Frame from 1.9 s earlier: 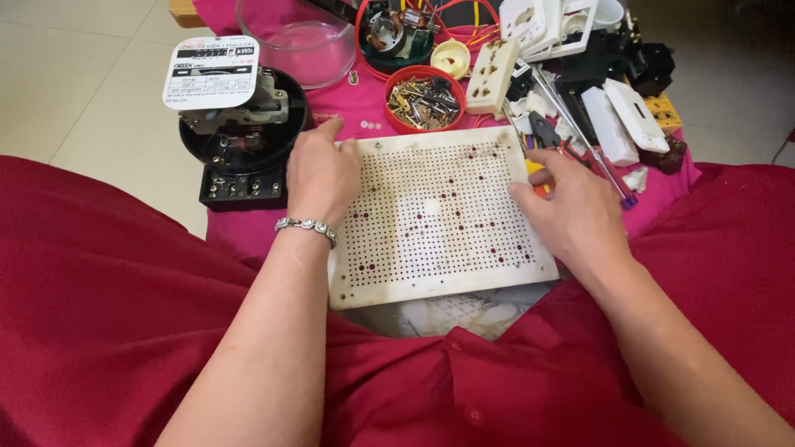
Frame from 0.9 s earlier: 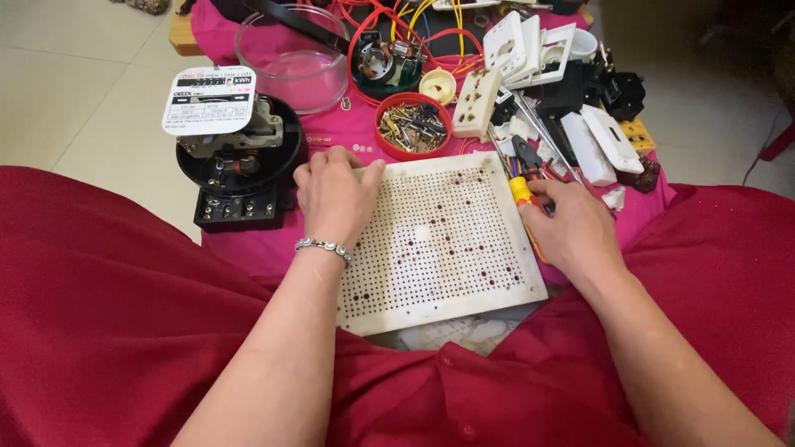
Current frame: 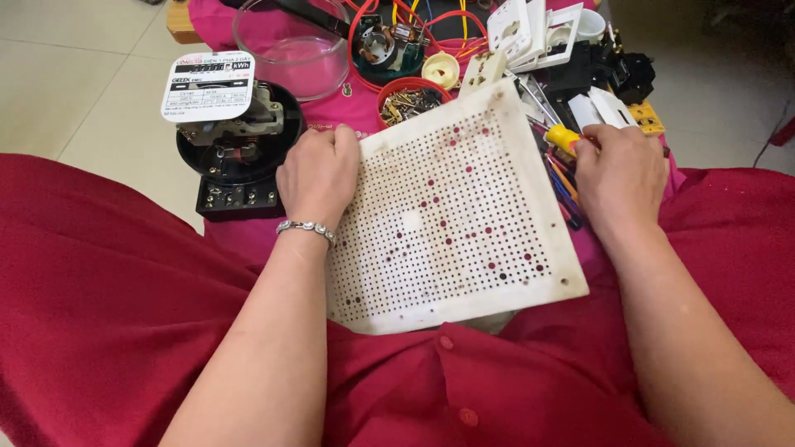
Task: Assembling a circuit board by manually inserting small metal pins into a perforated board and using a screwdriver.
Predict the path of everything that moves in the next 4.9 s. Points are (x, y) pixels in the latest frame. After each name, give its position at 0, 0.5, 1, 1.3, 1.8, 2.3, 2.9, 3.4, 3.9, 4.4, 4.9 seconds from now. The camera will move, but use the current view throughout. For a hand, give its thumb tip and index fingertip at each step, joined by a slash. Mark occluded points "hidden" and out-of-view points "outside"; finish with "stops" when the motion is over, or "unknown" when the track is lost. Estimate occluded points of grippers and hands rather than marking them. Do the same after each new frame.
white perforated board: (437, 217) (421, 224) (426, 227) (427, 216) (426, 218) (420, 229) (425, 232) (433, 230) stops
cream rectangular socket strip: (482, 75) (482, 75) (482, 75) (482, 75) (482, 75) (482, 75) (482, 75) (482, 75) (482, 75) (468, 80) (494, 55)
left hand: (341, 130)/(344, 154) (335, 130)/(327, 155) (342, 136)/(338, 162) (318, 139)/(328, 171) (315, 144)/(326, 178) (344, 136)/(329, 158) (357, 139)/(336, 162) (368, 156)/(357, 157) (368, 163)/(364, 155) (378, 153)/(377, 144) (378, 149)/(376, 141)
right hand: (583, 143)/(589, 132) (534, 153)/(534, 151) (523, 169)/(536, 171) (524, 172)/(526, 173) (497, 160)/(498, 162) (528, 187)/(532, 186) (505, 143)/(491, 141) (509, 144)/(502, 139) (477, 158)/(486, 141) (474, 110)/(501, 99) (517, 95)/(523, 76)

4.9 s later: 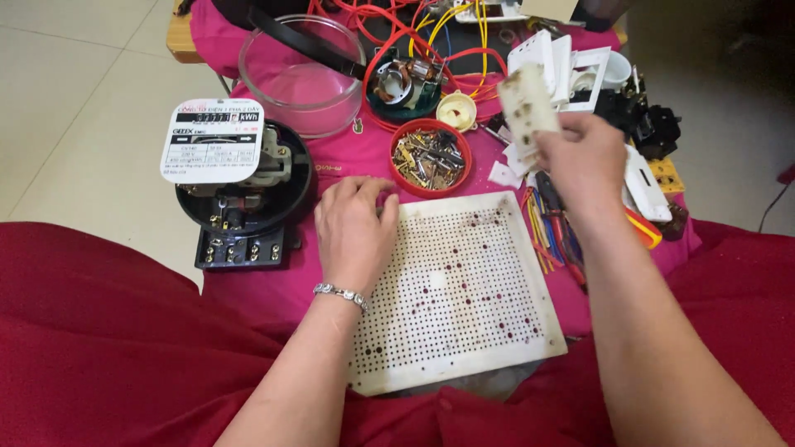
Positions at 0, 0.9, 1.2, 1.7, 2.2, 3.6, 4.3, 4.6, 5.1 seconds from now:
white perforated board: (448, 291) (454, 290) (454, 290) (454, 290) (454, 290) (454, 290) (441, 282) (442, 273) (447, 256)
cream rectangular socket strip: (530, 114) (572, 133) stops
round cream lamp holder: (456, 112) (455, 108) (464, 99) (552, 135) (532, 247) (521, 242) stops
left hand: (396, 200)/(393, 189) (399, 197)/(395, 188) (400, 197)/(396, 190) (400, 198)/(394, 189) (400, 201)/(395, 193) (394, 205)/(388, 195) (378, 238)/(346, 191) (380, 243)/(353, 198) (366, 216)/(360, 187)
right hand: (547, 147)/(554, 125) (480, 106)/(482, 97) (492, 99)/(488, 94) (584, 139)/(584, 129) (555, 243)/(546, 236) (556, 166)/(549, 181) (543, 259)/(539, 267) (539, 248)/(537, 246) (549, 239)/(542, 240)

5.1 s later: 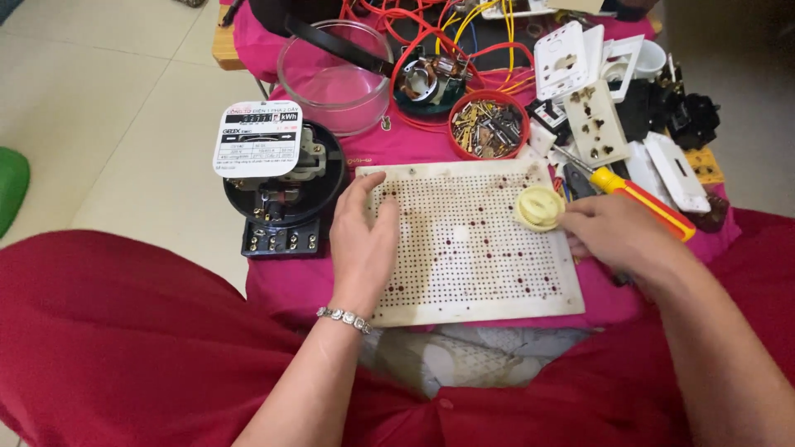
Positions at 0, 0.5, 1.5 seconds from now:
left hand: (389, 204)/(382, 178) (398, 186)/(397, 176) (398, 211)/(397, 202)
right hand: (567, 221)/(561, 223) (562, 230)/(556, 238) (559, 256)/(563, 243)

